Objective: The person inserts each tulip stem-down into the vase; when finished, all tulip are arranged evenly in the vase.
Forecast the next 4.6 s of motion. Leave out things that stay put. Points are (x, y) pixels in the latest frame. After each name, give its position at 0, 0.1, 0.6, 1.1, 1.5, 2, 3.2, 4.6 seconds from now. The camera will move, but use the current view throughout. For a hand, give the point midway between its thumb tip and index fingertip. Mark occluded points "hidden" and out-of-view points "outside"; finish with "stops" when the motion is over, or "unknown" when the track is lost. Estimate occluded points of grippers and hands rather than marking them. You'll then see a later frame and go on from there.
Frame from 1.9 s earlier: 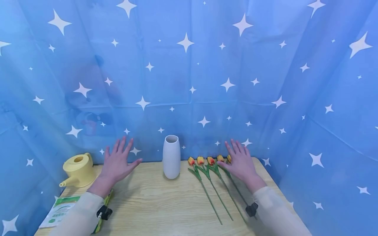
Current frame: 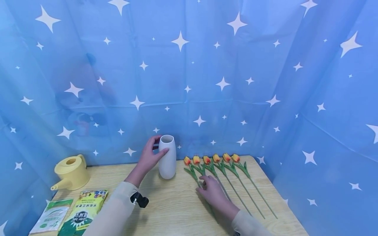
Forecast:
yellow-orange tulip: (197, 182) (197, 182) (197, 183) (198, 177) (200, 169) (204, 157) (212, 121) (172, 126)
right hand: (202, 184) (202, 184) (202, 186) (204, 183) (204, 175) (205, 162) (211, 121) (174, 129)

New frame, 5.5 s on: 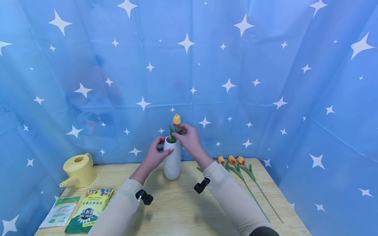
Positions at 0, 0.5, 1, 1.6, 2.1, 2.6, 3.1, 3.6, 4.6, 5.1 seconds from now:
yellow-orange tulip: (209, 179) (209, 179) (209, 179) (209, 179) (209, 179) (211, 182) (211, 182) (210, 183) (212, 167) (212, 161)
right hand: (178, 131) (187, 133) (202, 149) (211, 170) (214, 179) (215, 181) (215, 182) (215, 184) (216, 169) (214, 163)

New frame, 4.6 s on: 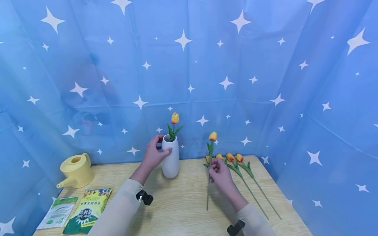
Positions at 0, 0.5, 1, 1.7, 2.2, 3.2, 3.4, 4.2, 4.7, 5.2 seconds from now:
yellow-orange tulip: (210, 166) (210, 160) (208, 153) (219, 135) (217, 126) (181, 126) (176, 127) (168, 129) (167, 134) (167, 137)
right hand: (215, 167) (213, 161) (211, 154) (223, 135) (221, 126) (184, 126) (179, 127) (171, 130) stops

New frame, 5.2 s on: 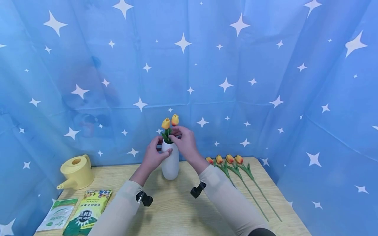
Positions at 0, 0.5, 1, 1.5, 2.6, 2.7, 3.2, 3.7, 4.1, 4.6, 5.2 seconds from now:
right hand: (174, 132) (180, 134) (189, 139) (202, 145) (221, 162) (222, 164) (223, 171) (223, 175) (223, 178) (223, 178) (221, 171)

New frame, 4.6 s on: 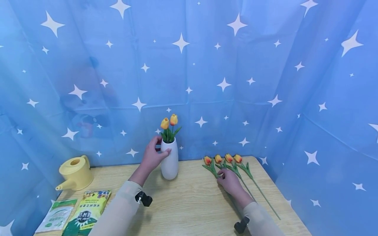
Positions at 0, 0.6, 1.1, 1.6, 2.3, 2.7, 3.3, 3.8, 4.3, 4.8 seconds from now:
yellow-orange tulip: (218, 179) (217, 171) (215, 163) (214, 159) (212, 154) (213, 150) (218, 140) (220, 131) (215, 122) (197, 122)
right hand: (222, 178) (220, 170) (219, 163) (217, 160) (214, 155) (215, 149) (220, 139) (223, 130) (217, 122) (200, 122)

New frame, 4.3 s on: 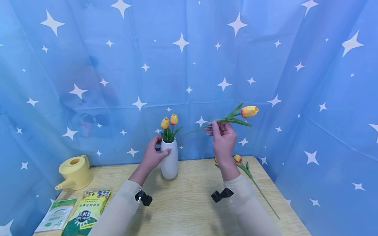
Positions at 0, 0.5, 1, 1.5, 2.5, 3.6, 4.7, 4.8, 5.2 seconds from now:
yellow-orange tulip: (216, 122) (198, 122) (186, 125) (175, 131) (170, 137) (169, 140) stops
right hand: (217, 122) (200, 122) (189, 126) (179, 131) (175, 134) (173, 136) (178, 138) (180, 138) (192, 145)

